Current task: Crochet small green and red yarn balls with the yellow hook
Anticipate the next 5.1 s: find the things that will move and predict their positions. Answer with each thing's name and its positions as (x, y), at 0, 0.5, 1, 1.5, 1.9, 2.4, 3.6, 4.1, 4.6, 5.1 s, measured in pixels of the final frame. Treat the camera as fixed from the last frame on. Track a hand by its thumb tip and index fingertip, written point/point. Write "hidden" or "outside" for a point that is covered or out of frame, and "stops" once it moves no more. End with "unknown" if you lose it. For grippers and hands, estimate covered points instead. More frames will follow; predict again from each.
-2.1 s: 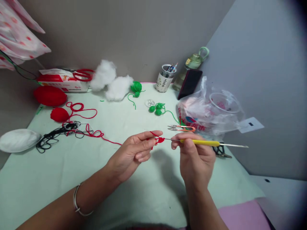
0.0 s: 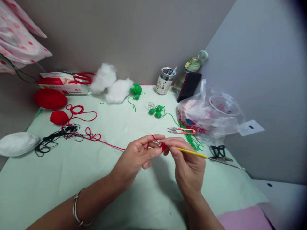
yellow crochet hook: (193, 153) (199, 145) (176, 169) (184, 148) (184, 149) (180, 150) (180, 148) (175, 147) (177, 147) (174, 150)
red crochet piece with trailing yarn: (164, 148) (158, 144) (160, 146) (161, 149) (162, 147) (158, 150) (159, 151) (157, 155) (159, 154) (159, 160)
left hand: (166, 147)/(165, 137) (159, 141)/(160, 136) (163, 144)/(162, 135) (163, 145)/(162, 135) (161, 144)/(163, 136) (159, 147)/(164, 137) (158, 146)/(161, 136) (158, 152)/(163, 140) (158, 151)/(164, 139) (153, 161)/(160, 149)
right hand: (169, 145)/(163, 145) (185, 142)/(177, 141) (162, 150)/(155, 145) (167, 142)/(161, 142) (163, 144)/(165, 142) (160, 148)/(163, 147) (160, 147)/(163, 146) (158, 151)/(162, 150) (160, 150)/(163, 149) (160, 156)/(163, 155)

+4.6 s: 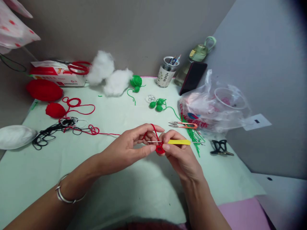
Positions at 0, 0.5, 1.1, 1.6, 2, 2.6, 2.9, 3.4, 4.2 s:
yellow crochet hook: (179, 142) (177, 145) (186, 144) (191, 154) (200, 158) (237, 219) outside outside outside
red crochet piece with trailing yarn: (160, 149) (159, 154) (166, 145) (164, 143) (167, 149) (171, 176) (171, 198) outside outside
left hand: (158, 146)/(166, 133) (153, 155)/(161, 143) (156, 144)/(161, 131) (164, 142)/(164, 133) (166, 146)/(163, 129) (176, 179)/(164, 144) (182, 216)/(165, 165) outside/(164, 194) outside/(155, 203)
right hand: (161, 144)/(165, 144) (161, 151)/(164, 149) (167, 145)/(172, 145) (165, 142)/(169, 143) (177, 145)/(172, 143) (192, 186)/(185, 191) (181, 216)/outside outside outside

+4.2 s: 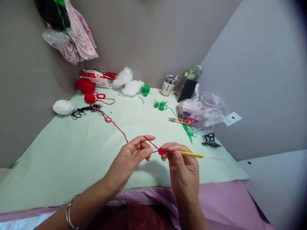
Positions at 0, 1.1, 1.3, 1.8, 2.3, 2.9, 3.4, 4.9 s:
yellow crochet hook: (191, 155) (201, 169) (174, 180) (186, 177) (181, 187) (189, 169) (196, 162) (168, 187)
red crochet piece with trailing yarn: (162, 151) (155, 155) (160, 166) (159, 157) (156, 156) (160, 159) (155, 155) hidden
left hand: (155, 146)/(156, 139) (158, 152)/(157, 139) (162, 153)/(159, 138) (161, 154)/(161, 142) (159, 152)/(156, 139) (162, 154)/(160, 146) (158, 154)/(160, 144) (158, 154)/(156, 141)
right hand: (172, 149)/(165, 151) (176, 159)/(169, 158) (164, 159)/(158, 155) (165, 158)/(160, 154) (162, 165)/(154, 159) (166, 157)/(160, 156) (176, 157)/(168, 156) (160, 166)/(153, 159)

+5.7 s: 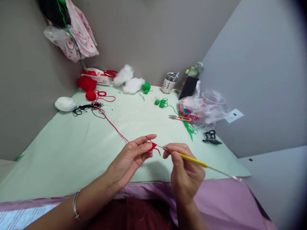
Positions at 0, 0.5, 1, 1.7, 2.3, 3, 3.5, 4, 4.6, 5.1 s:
yellow crochet hook: (193, 160) (196, 154) (187, 149) (184, 160) (173, 172) (186, 151) (186, 152) (190, 155) (189, 167) (191, 149)
red crochet piece with trailing yarn: (153, 146) (153, 146) (155, 152) (159, 152) (156, 151) (154, 149) (153, 149) (153, 148) (157, 149) (165, 153)
left hand: (155, 144)/(156, 136) (155, 144)/(155, 134) (155, 147)/(157, 134) (160, 150)/(160, 137) (158, 146)/(159, 137) (157, 146)/(152, 131) (157, 147)/(155, 132) (155, 145)/(154, 133) (159, 149)/(146, 128) (141, 136)/(142, 127)
right hand: (170, 150)/(163, 148) (173, 148)/(166, 147) (173, 148)/(164, 148) (161, 152)/(155, 148) (162, 152)/(156, 148) (169, 146)/(164, 146) (171, 146)/(166, 146) (173, 149)/(167, 148) (168, 154)/(162, 151) (180, 145)/(174, 147)

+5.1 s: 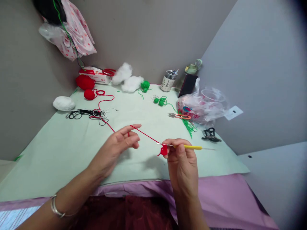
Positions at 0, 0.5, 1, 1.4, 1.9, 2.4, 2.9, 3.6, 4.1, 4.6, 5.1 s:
yellow crochet hook: (190, 147) (191, 152) (191, 156) (190, 161) (193, 154) (195, 157) (201, 161) (193, 160) (189, 160) (190, 153) (189, 150)
red crochet piece with trailing yarn: (164, 151) (155, 153) (154, 153) (156, 151) (153, 148) (153, 149) (153, 149) (153, 151) stops
left hand: (140, 134)/(141, 126) (128, 131)/(129, 127) (149, 131)/(155, 150) (159, 148)/(160, 136) (156, 145)/(157, 134) (155, 146)/(157, 136) (155, 147)/(158, 137) (156, 148)/(156, 133) (159, 149)/(149, 124) (159, 150)/(148, 123) (158, 148)/(153, 130)
right hand: (179, 143)/(173, 145) (174, 147)/(166, 149) (171, 149)/(164, 150) (169, 150)/(162, 151) (174, 147)/(168, 146) (178, 150)/(171, 147) (179, 152)/(173, 150) (173, 151)/(165, 151) (169, 152)/(161, 152) (173, 148)/(167, 148) (179, 147)/(170, 148)

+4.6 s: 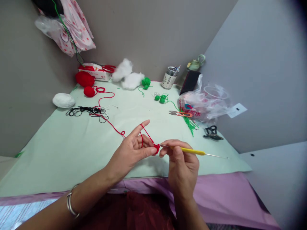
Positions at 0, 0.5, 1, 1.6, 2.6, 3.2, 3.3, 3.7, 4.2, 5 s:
yellow crochet hook: (191, 151) (190, 148) (194, 152) (188, 141) (202, 159) (193, 156) (191, 148) (164, 179) (192, 157) (198, 148)
red crochet piece with trailing yarn: (156, 149) (155, 150) (155, 149) (168, 151) (159, 147) (159, 148) (158, 148) (159, 148) (161, 146) (156, 142)
left hand: (160, 148)/(149, 121) (159, 145)/(154, 127) (158, 145)/(155, 142) (132, 125)/(130, 128) (162, 148)/(164, 133) (160, 144)/(158, 128) (159, 143)/(158, 127) (160, 144)/(155, 127) (165, 146)/(162, 130) (159, 141)/(159, 129)
right hand: (174, 146)/(168, 145) (180, 145)/(171, 145) (179, 148)/(170, 147) (184, 140)/(178, 144) (182, 150)/(174, 149) (171, 147)/(165, 146) (176, 145)/(168, 145) (158, 156)/(152, 149) (168, 148)/(161, 145) (178, 144)/(169, 142)

